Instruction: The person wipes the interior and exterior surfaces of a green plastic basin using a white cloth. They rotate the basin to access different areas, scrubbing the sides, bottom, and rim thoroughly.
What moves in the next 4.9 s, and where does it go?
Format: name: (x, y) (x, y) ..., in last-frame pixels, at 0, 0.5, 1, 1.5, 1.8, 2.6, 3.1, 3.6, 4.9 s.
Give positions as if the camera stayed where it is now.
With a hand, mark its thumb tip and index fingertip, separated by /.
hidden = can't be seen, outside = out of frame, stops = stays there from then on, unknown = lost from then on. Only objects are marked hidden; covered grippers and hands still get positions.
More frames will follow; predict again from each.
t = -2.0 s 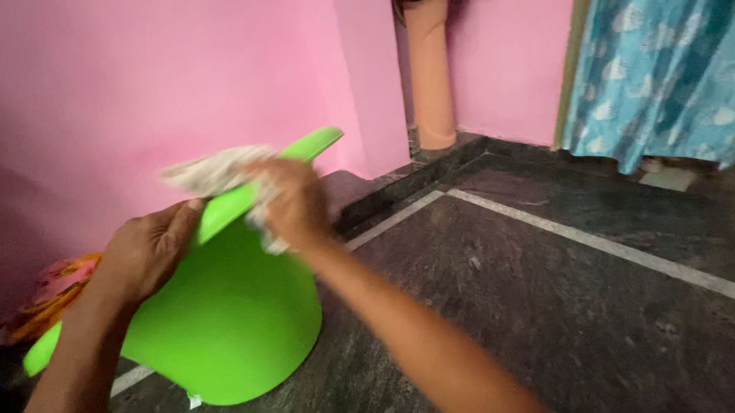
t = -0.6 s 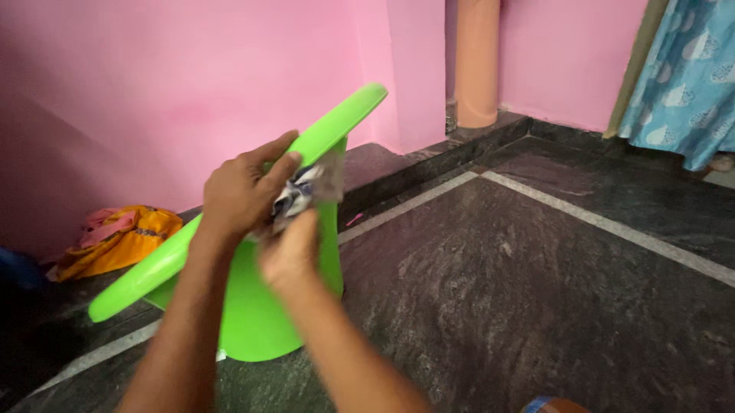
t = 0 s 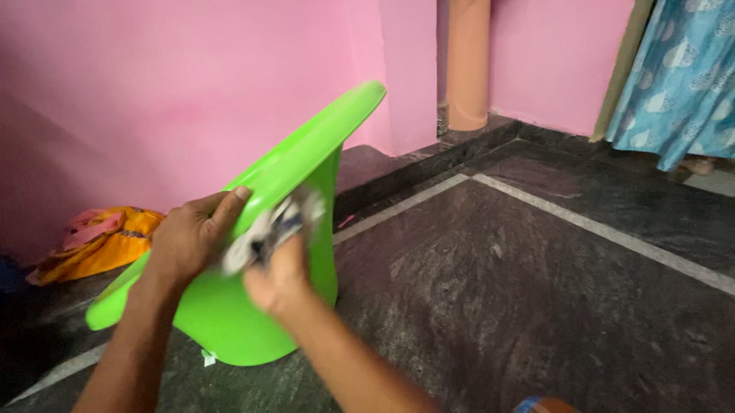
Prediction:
green plastic basin: (253, 241) (252, 245) (245, 241) (233, 248) (235, 244) (244, 243) (238, 245) (258, 236) (251, 229)
white cloth: (273, 229) (319, 216) (227, 232) (248, 228) (372, 101) (277, 219) (273, 212) (308, 177) (346, 173)
left hand: (242, 197)/(239, 204) (249, 197)/(246, 214) (191, 170)/(246, 185) (211, 159)/(271, 178) (230, 165)/(278, 187) (232, 162)/(272, 179) (222, 166)/(268, 180) (245, 159)/(283, 161) (240, 243)/(241, 267)
right hand: (310, 197)/(260, 185) (311, 201)/(315, 186) (224, 256)/(214, 247) (255, 256)/(243, 236) (363, 128)/(366, 108) (284, 233)/(274, 210) (258, 238)/(243, 238) (286, 196)/(265, 188) (314, 197)/(297, 182)

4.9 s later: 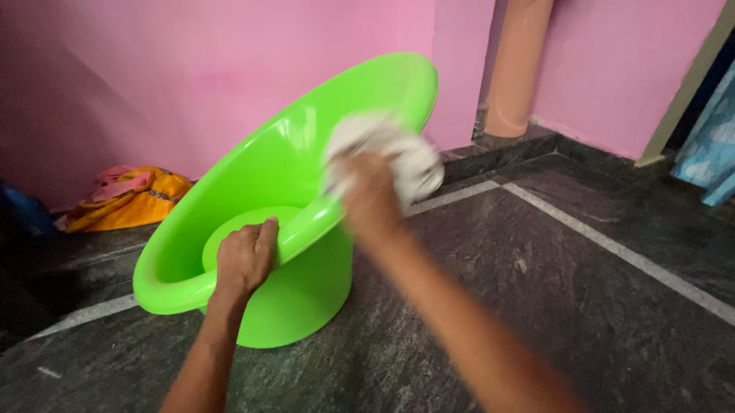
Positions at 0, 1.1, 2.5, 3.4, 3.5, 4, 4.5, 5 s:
green plastic basin: (281, 206) (280, 204) (276, 208) (282, 205) (283, 202) (304, 211) (310, 219) (292, 219)
white cloth: (385, 158) (366, 185) (304, 281) (321, 268) (319, 255) (288, 305) (341, 280) (321, 308)
left hand: (271, 219)/(268, 243) (281, 230)/(282, 246) (276, 253)/(280, 252) (327, 216)/(326, 235) (330, 209)/(320, 211) (310, 266)/(301, 260) (348, 236)/(325, 239) (322, 264)/(307, 270)
right hand: (350, 181)/(335, 163) (318, 216)/(309, 202) (369, 156)/(424, 141) (377, 159)/(420, 150) (378, 160)/(419, 152) (401, 180)/(423, 161) (405, 173)/(419, 162) (387, 205)/(405, 196)

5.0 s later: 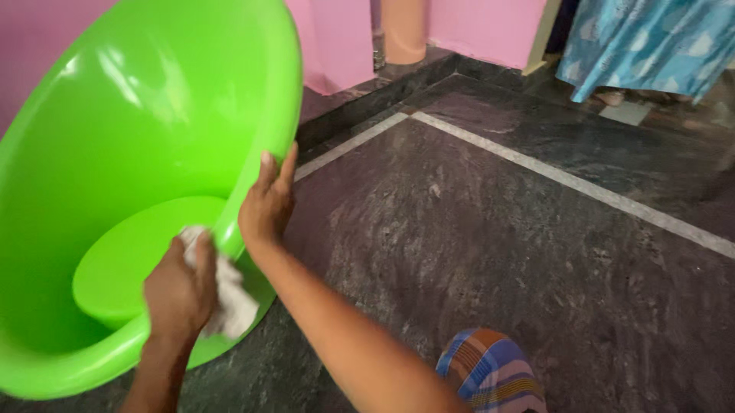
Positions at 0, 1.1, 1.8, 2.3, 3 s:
green plastic basin: (149, 195) (134, 194) (126, 191) (138, 187) (134, 183)
white cloth: (220, 287) (196, 349) (185, 361) (266, 269) (263, 257)
left hand: (208, 240)/(194, 249) (187, 312)/(186, 306) (161, 319)/(166, 305) (258, 201)/(260, 216) (249, 263)/(238, 266)
right hand: (269, 159)/(293, 144) (306, 153)/(316, 146) (304, 151)/(313, 143) (287, 187)/(316, 169) (264, 215)/(283, 186)

